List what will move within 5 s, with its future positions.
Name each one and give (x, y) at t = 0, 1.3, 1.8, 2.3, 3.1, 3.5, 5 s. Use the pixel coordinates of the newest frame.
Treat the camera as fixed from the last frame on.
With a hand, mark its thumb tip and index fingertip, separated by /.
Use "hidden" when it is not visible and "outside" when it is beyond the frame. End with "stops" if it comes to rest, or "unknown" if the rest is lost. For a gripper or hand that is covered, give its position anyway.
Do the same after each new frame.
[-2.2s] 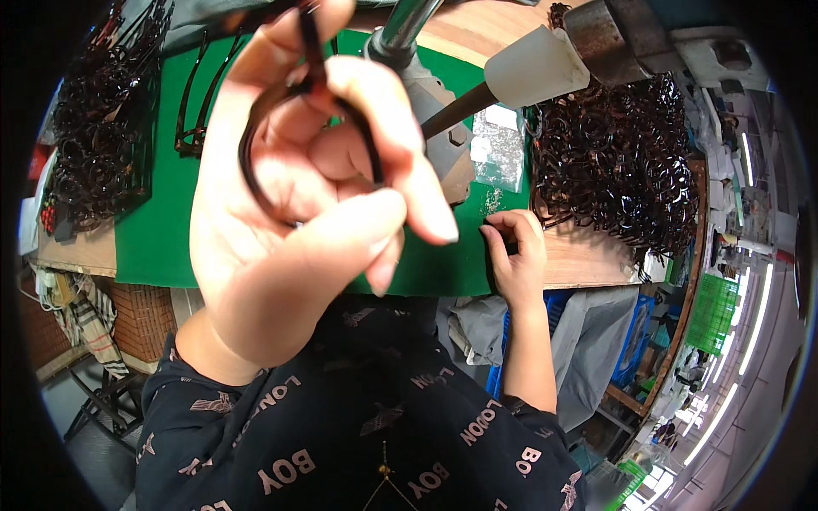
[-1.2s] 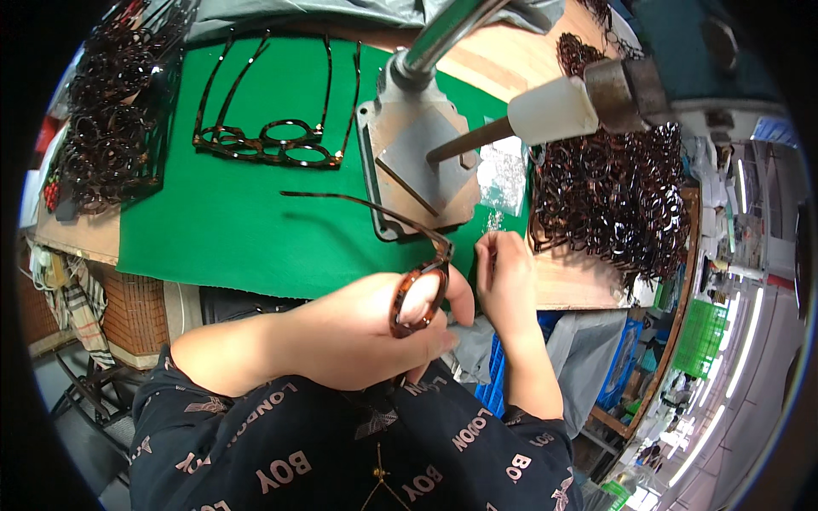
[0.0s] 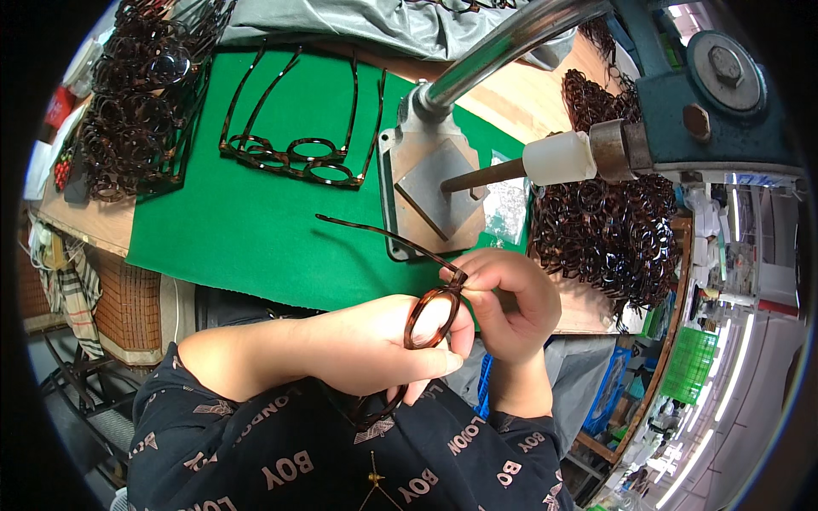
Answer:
tortoiseshell round glasses frame: (415, 351) (514, 264) (559, 227) (532, 223) (306, 176) stops
tortoiseshell round glasses frame: hidden hidden hidden hidden outside hidden (480, 183)
left hand: (461, 364)/(454, 363) (568, 266)/(552, 295) (614, 215)/(596, 271) (597, 222)/(555, 285) outside unknown
right hand: (462, 289)/(472, 281) (585, 269)/(592, 259) unknown

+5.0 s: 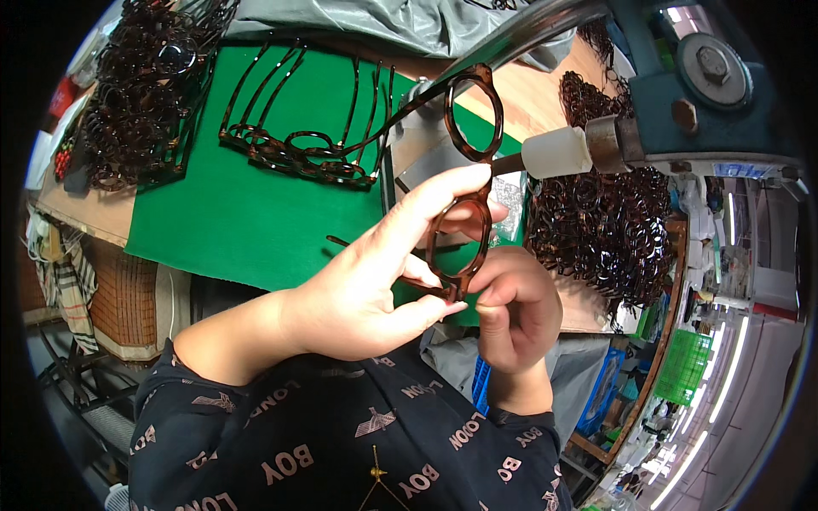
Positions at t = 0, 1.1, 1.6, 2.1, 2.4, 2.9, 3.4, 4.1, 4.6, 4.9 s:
tortoiseshell round glasses frame: (481, 176) (508, 121) (539, 77) (548, 61) (435, 56) (414, 175) (382, 343) (406, 349) (408, 347) (415, 349)
left hand: (442, 308)/(473, 163) (518, 271)/(519, 109) (576, 200)/(547, 60) (577, 191)/(549, 46) (439, 192)/(430, 40) (458, 320)/(477, 184) (448, 357)/(451, 360) (456, 366)/(456, 369) stops
right hand: (473, 298)/(483, 295) (545, 258)/(556, 244) unknown

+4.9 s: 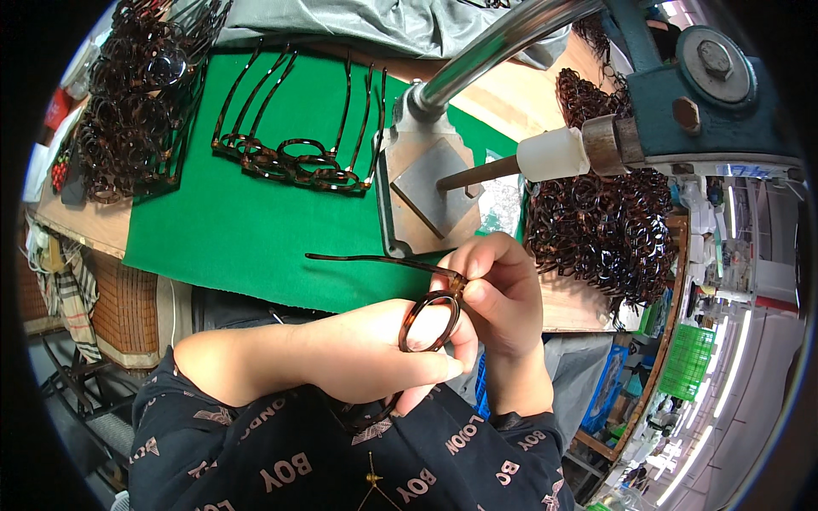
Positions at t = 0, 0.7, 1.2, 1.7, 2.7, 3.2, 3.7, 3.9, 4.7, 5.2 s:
tortoiseshell round glasses frame: (412, 356) (529, 223) (567, 231) (584, 241) (314, 176) stops
tortoiseshell round glasses frame: hidden hidden hidden hidden hidden hidden hidden outside outside (324, 46)
left hand: (457, 371)/(458, 374) (591, 201)/(566, 274) (613, 199)/(597, 272) (605, 187)/(608, 258) (420, 33)/(401, 21) outside outside outside unknown
right hand: (461, 292)/(472, 274) (581, 275)/(587, 270) (781, 314)/(791, 273) unknown

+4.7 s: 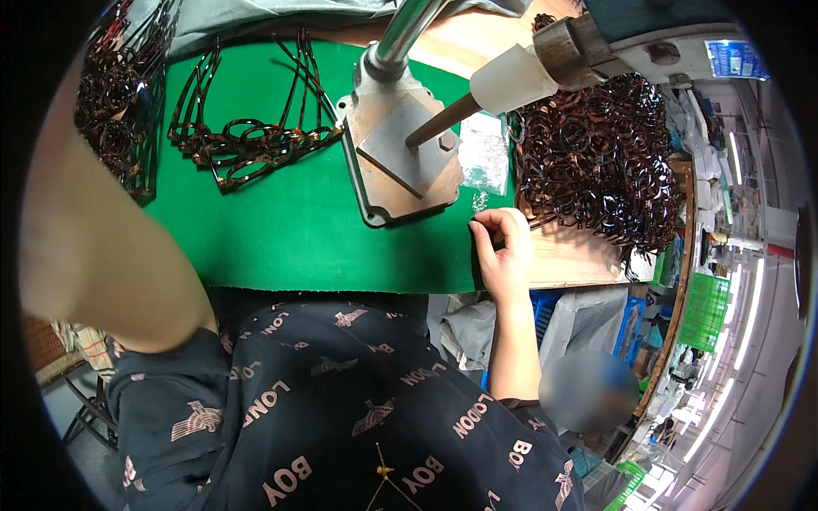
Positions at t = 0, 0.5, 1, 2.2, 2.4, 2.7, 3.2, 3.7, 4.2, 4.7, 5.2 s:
tortoiseshell round glasses frame: outside (181, 36) (262, 46) (425, 119) (423, 119) (424, 116) (408, 94) (404, 93) (403, 91) (405, 93) (457, 6)
right hand: (476, 224)/(482, 219) (475, 230)/(480, 225) (478, 225)/(481, 220) (426, 264)/(442, 256) (427, 267)/(441, 258) (436, 262)/(445, 242) (457, 251)/(464, 232) (445, 244)/(455, 229) (453, 241)/(460, 223) (455, 239)/(463, 217) (614, 199)/(630, 172)

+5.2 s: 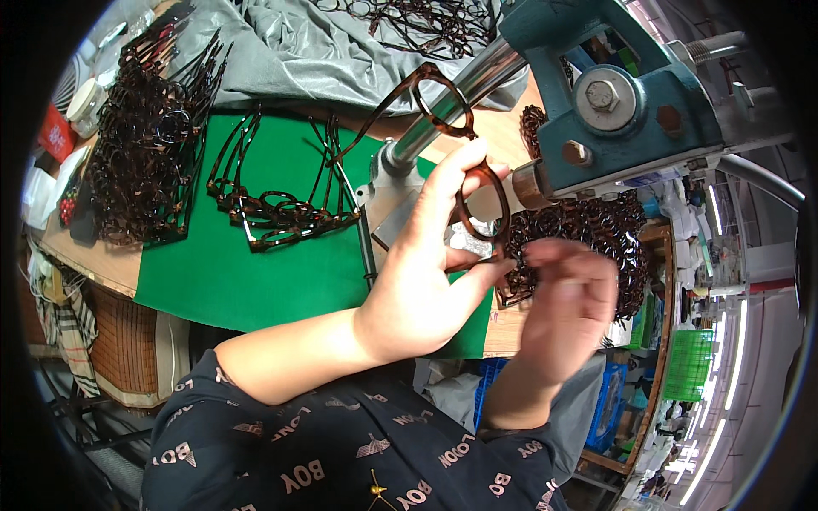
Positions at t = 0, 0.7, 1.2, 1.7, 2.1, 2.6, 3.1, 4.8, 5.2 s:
tortoiseshell round glasses frame: (473, 147) (487, 133) (430, 196) (337, 375) (382, 382) (390, 387) (397, 388) (466, 280) (310, 233)
metal press lever with red grip: (763, 179) (756, 298) hidden hidden hidden hidden hidden hidden hidden
left hand: (498, 268)/(475, 147) (522, 227)/(484, 114) (411, 272)/(396, 140) (404, 399)/(398, 398) (425, 385)/(438, 371) (436, 400)/(437, 396) (433, 398)/(437, 396) (491, 304)/(442, 318) (330, 261)/(289, 244)
right hand: (564, 282)/(576, 263) (713, 331)/(723, 311) (450, 320)/(455, 294) (461, 316)/(467, 313) (459, 309)/(463, 306) (434, 328)/(444, 326) (435, 330)/(443, 315) (677, 309)/(680, 257) (532, 293)/(548, 268)

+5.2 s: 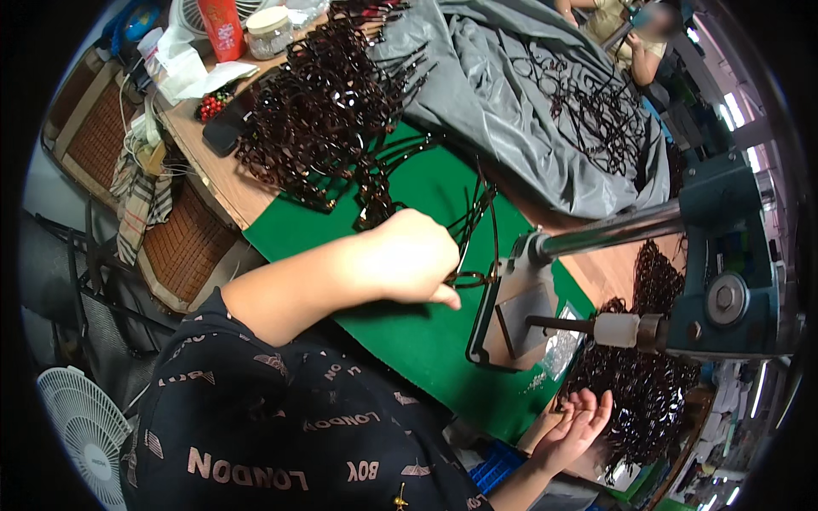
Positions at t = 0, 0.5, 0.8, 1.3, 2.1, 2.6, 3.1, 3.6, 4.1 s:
tortoiseshell round glasses frame: (454, 278) (431, 308) (445, 318) (420, 298) (396, 305) (420, 306) hidden hidden hidden
tortoiseshell round glasses frame: (381, 198) (381, 198) (381, 198) (381, 198) (381, 198) (394, 229) hidden hidden hidden
left hand: (453, 308)/(422, 274) (445, 322)/(441, 309) (452, 330)/(447, 316) (431, 310)/(444, 290) (342, 134)/(311, 80) (436, 330)/(447, 295) (396, 84)/(413, 69) (561, 101)/(564, 65) (597, 113)/(597, 107)
right hand: (587, 409)/(608, 393) (549, 392)/(565, 379) (548, 392)/(564, 379) (547, 389)/(559, 377) (546, 386)/(555, 378) (542, 389)/(552, 379) (537, 393)/(546, 384) (517, 401)/(525, 392) (526, 398)/(533, 394)

